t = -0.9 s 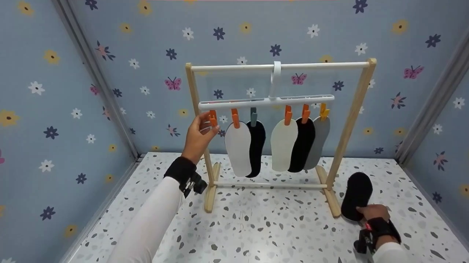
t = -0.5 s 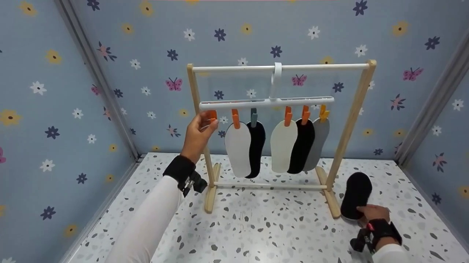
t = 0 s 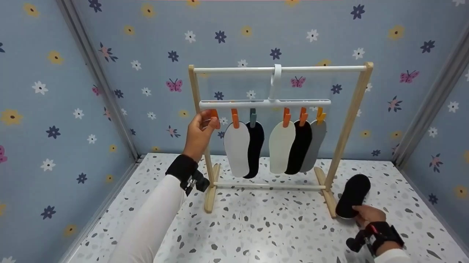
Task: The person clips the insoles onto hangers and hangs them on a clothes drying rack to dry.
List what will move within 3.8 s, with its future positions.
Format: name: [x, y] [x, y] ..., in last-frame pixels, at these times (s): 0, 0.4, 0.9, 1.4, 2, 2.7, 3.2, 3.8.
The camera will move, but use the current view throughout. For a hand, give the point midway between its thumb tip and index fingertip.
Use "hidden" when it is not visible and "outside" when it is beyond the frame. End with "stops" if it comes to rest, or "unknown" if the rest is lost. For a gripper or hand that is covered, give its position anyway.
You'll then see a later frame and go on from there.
black insole: [353, 196] [348, 186] [338, 188] [312, 185] [278, 185] [249, 182] [239, 180] [234, 175]
right hand: [347, 202] [340, 196] [325, 201] [303, 200] [279, 200] [253, 196] [242, 193] [238, 190]

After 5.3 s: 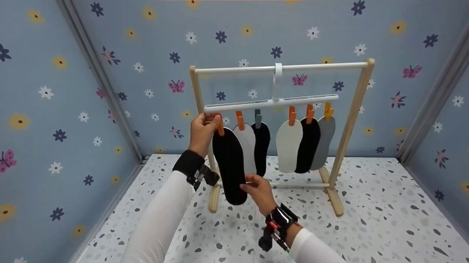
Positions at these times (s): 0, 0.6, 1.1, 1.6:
black insole: [230, 166] [227, 161] [225, 157] [223, 155]
right hand: [235, 179] [241, 176] [246, 183] [250, 185]

